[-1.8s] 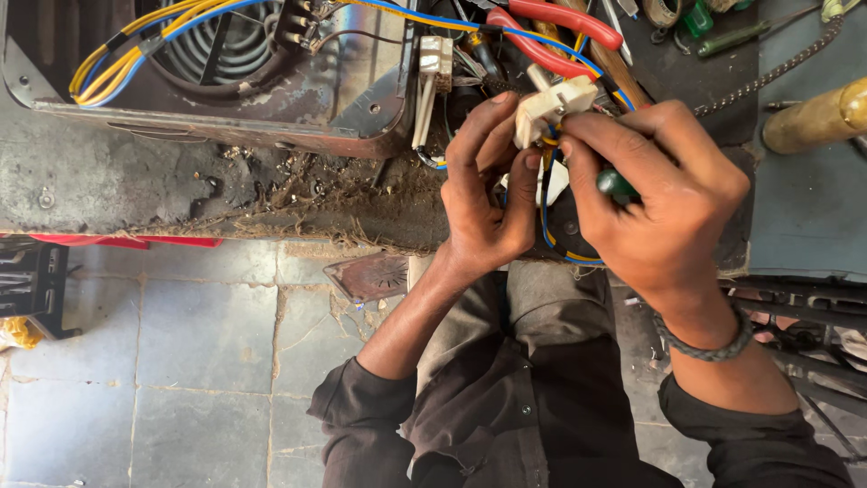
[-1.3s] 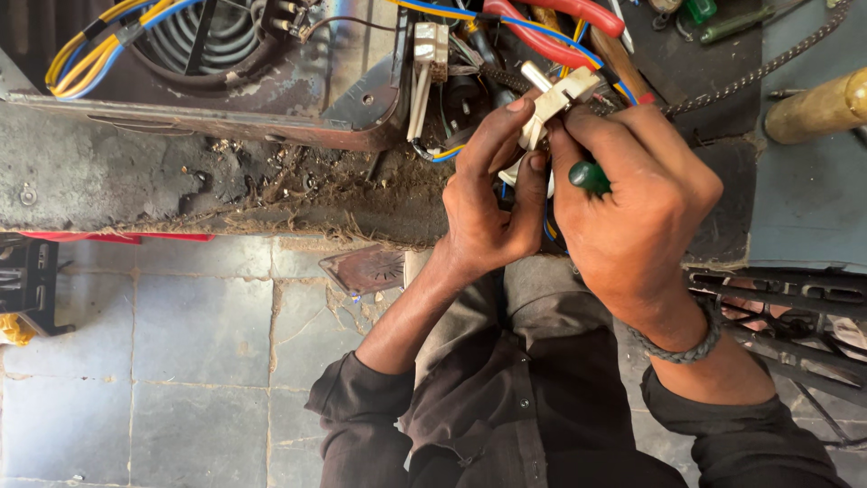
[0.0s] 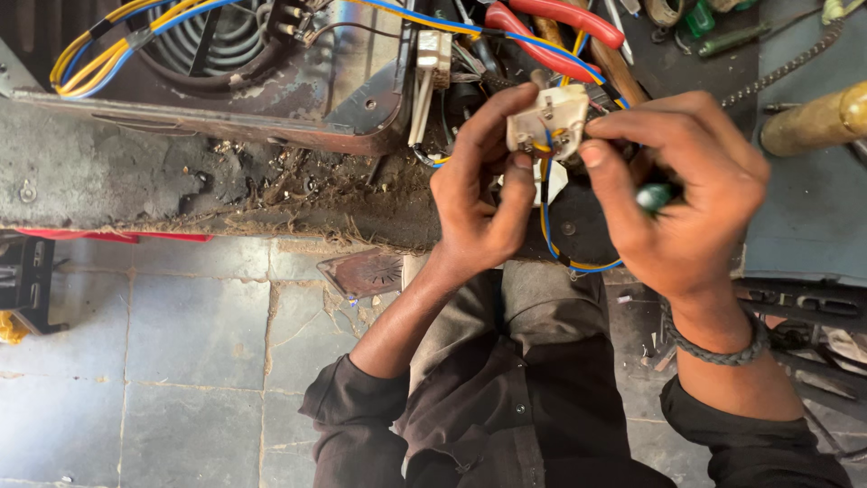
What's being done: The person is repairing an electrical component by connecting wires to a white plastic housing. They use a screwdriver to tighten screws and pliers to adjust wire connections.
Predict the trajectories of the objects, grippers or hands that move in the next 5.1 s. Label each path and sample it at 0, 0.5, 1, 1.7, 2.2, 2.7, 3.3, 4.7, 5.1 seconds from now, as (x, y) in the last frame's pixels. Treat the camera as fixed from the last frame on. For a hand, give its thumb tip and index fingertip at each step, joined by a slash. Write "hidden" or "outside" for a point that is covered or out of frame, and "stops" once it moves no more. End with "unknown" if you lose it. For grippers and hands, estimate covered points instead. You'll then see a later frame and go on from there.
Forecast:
white plastic plug housing: (549, 122) (538, 124) (533, 116) (534, 109) (543, 94) (557, 101) (557, 114) (560, 138) (564, 133)
green-handled screwdriver: (657, 197) (591, 201) (581, 186) (597, 180) (569, 181) (597, 172) (611, 190) (600, 216) (608, 197)
blue and yellow wire pair: (547, 233) (541, 234) (541, 222) (543, 225) (551, 236) (552, 229) (556, 238) (541, 260) (562, 259)
left hand: (523, 154)/(514, 100) (535, 149)/(512, 111) (529, 140)/(511, 101) (527, 136)/(507, 80) (522, 150)/(512, 81) (530, 145)/(534, 95) (535, 147)/(530, 98) (547, 144)/(555, 119) (559, 155)/(568, 106)
right hand: (592, 141)/(607, 137) (547, 180)/(548, 167) (548, 167)/(555, 169) (558, 147)/(567, 150) (557, 136)/(555, 97) (560, 130)/(567, 127) (570, 140)/(585, 136) (577, 155)/(585, 144) (570, 135)/(593, 128)

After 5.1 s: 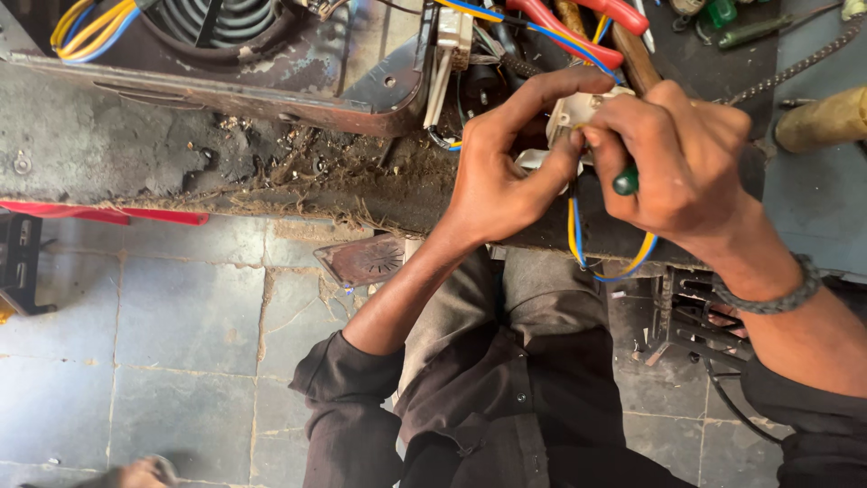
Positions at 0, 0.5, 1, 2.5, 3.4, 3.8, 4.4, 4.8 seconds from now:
green-handled screwdriver: (627, 182) (673, 159) (810, 143) (686, 143) (663, 147) (674, 146) (649, 146) (654, 145)
blue and yellow wire pair: (576, 244) (579, 227) (568, 229) (578, 233) stops
left hand: (578, 137)/(591, 86) (583, 125)/(588, 77) (569, 120)/(577, 67) (572, 119)/(577, 75) (571, 122)/(588, 82) (566, 122)/(583, 84) stops
right hand: (592, 116)/(616, 110) (614, 110)/(629, 108) (746, 160)/(753, 137) (665, 177)/(704, 152) (656, 175)/(666, 165) (663, 170)/(671, 157) (668, 174)/(676, 154) (666, 172)/(671, 148)

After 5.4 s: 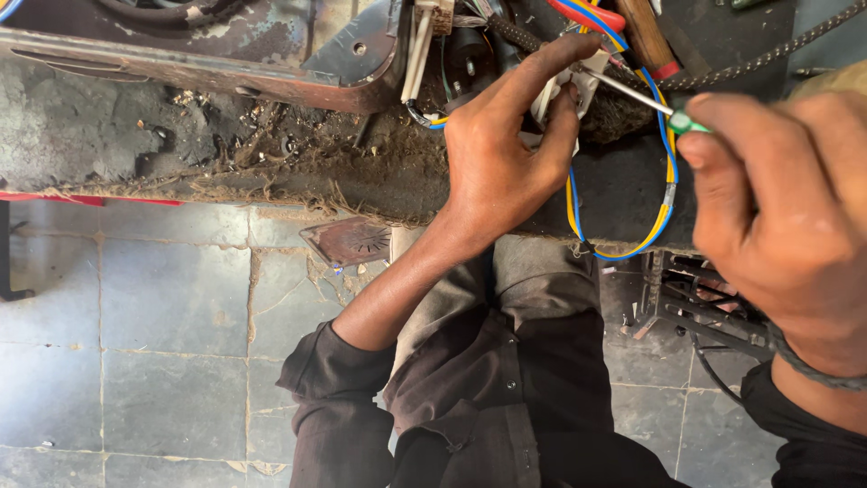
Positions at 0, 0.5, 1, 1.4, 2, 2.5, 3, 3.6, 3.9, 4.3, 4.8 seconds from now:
white plastic plug housing: (578, 85) (569, 80) (570, 86) (566, 86) (558, 84) (559, 79) (572, 47) (577, 43) (574, 49) (578, 49) (580, 35)
green-handled screwdriver: (688, 123) (689, 100) (648, 100) (620, 100) (621, 120) (634, 122) (615, 146) (602, 135) (606, 117) (615, 97) (609, 105)
blue and yellow wire pair: (574, 220) (577, 218) (567, 227) (562, 226) (562, 225) (563, 225) (571, 209) (571, 215) (560, 204) (559, 199) (669, 209)
left hand: (565, 91)/(583, 47) (563, 88)/(573, 29) (572, 86)/(573, 14) (568, 87)/(574, 10) (567, 92)/(574, 12) (557, 83)/(564, 9) (543, 74)/(548, 21) (541, 85)/(553, 20) (540, 81)/(552, 32) (547, 79)/(563, 30) (555, 72)/(564, 27)
right hand: (679, 158)/(683, 126) (700, 145)/(714, 107) (623, 76)/(635, 57) (614, 78)/(610, 56) (604, 63)/(612, 57) (614, 69)/(600, 53) (579, 90)/(593, 70) (574, 77)/(585, 76) (574, 85)/(594, 91) (585, 87)/(604, 89) (590, 78)/(604, 81)

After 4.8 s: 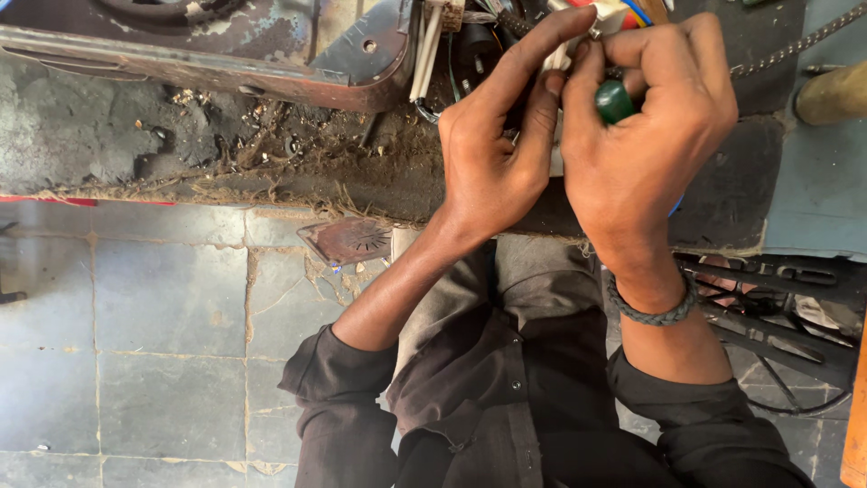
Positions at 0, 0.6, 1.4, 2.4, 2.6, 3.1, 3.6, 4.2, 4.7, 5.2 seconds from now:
white plastic plug housing: (585, 30) (566, 45) (568, 55) (565, 50) (565, 52) (567, 68) (564, 78) (553, 73) (541, 80) (558, 65)
green-handled screwdriver: (614, 102) (654, 155) (628, 149) (622, 137) (619, 137) (652, 173) (622, 198) (698, 182) (693, 181) (631, 170)
blue and yellow wire pair: (673, 207) (585, 189) (578, 98) (726, 155) (722, 161) (588, 115) (590, 113) (577, 118) (573, 120) (585, 100)
left hand: (559, 68)/(570, 21) (539, 63)/(533, 7) (545, 77)/(539, 24) (545, 76)/(539, 29) (548, 73)/(538, 26) (529, 90)/(536, 37) (552, 100)/(545, 35) (558, 90)/(554, 37) (532, 96)/(532, 47) (551, 78)/(543, 36)
right hand: (595, 74)/(609, 77) (592, 108)/(606, 102) (585, 118)/(594, 113) (580, 101)/(585, 72) (593, 90)/(588, 63) (592, 142)/(600, 122) (612, 138)/(607, 112) (614, 138)/(599, 111) (609, 143)/(594, 123) (606, 132)/(614, 105)

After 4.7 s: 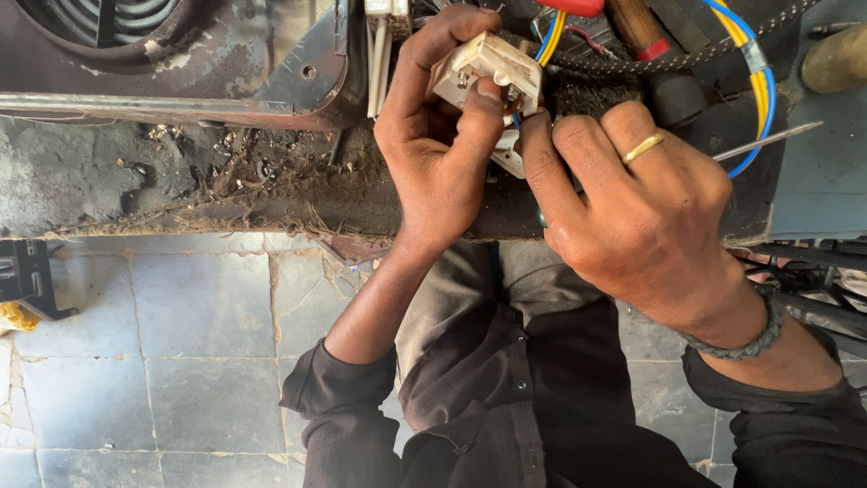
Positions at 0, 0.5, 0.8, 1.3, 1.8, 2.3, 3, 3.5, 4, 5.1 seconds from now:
white plastic plug housing: (489, 73) (498, 58) (509, 54) (507, 53) (509, 38) (506, 39) (517, 44) (520, 42) (519, 40) (527, 61)
green-handled screwdriver: (657, 179) (594, 167) (597, 152) (579, 164) (564, 141) (563, 136) (557, 146) (561, 148) (558, 132) (641, 152)
blue and yellow wire pair: (516, 121) (533, 94) (537, 90) (536, 89) (735, 81) (740, 82) (736, 90) (736, 83) (747, 71) (555, 83)
left hand: (482, 93)/(474, 39) (492, 74)/(477, 28) (505, 80)/(482, 18) (505, 81)/(471, 11) (494, 89)/(466, 23) (497, 86)/(468, 16) (507, 98)/(475, 28) (506, 89)/(476, 22) (509, 92)/(487, 21) (480, 88)/(475, 31)
right hand: (560, 142)/(539, 122) (564, 125)/(563, 97) (574, 108)/(568, 97) (570, 84)/(567, 74) (564, 79)/(539, 51) (548, 67)/(540, 48) (543, 57)/(541, 48) (557, 73)/(559, 50) (576, 65)/(566, 35) (610, 115)/(612, 92)

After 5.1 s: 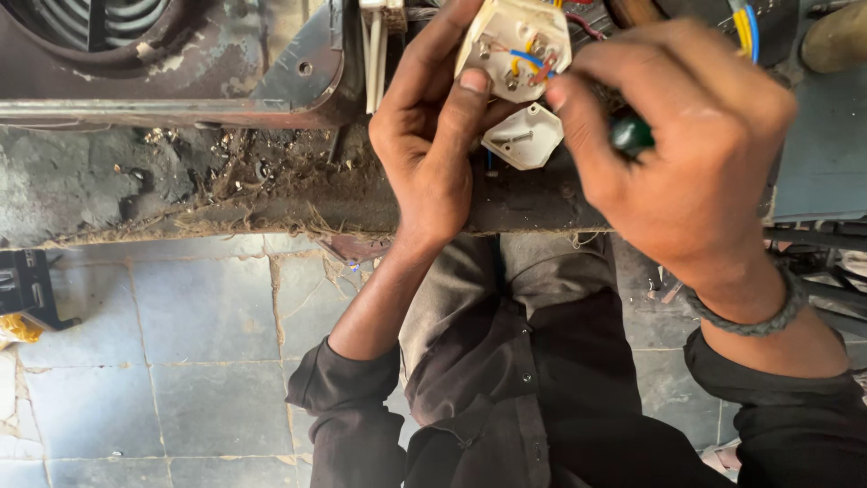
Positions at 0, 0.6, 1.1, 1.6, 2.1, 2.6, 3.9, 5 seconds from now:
white plastic plug housing: (516, 49) (509, 32) (518, 30) (507, 29) (523, 41) (520, 33) (490, 50) (506, 75)
green-handled screwdriver: (633, 134) (555, 116) (651, 93) (675, 132) (718, 69) (702, 40) (665, 120) (615, 146)
blue and yellow wire pair: (545, 69) (755, 70) (570, 128) (569, 160) (580, 166) (578, 158) (566, 187) (541, 222)
left hand: (471, 77)/(464, 21) (493, 84)/(473, 12) (504, 103)/(526, 61) (534, 88)/(514, 53) (548, 93)/(529, 62) (546, 88)/(531, 56) (510, 101)/(479, 73) (495, 93)/(481, 74)
right hand: (600, 99)/(601, 75) (549, 59)/(541, 32) (574, 58)/(589, 65) (616, 70)/(568, 47) (619, 81)/(618, 89) (602, 55)/(588, 76) (558, 90)/(577, 61) (524, 127)/(510, 74)

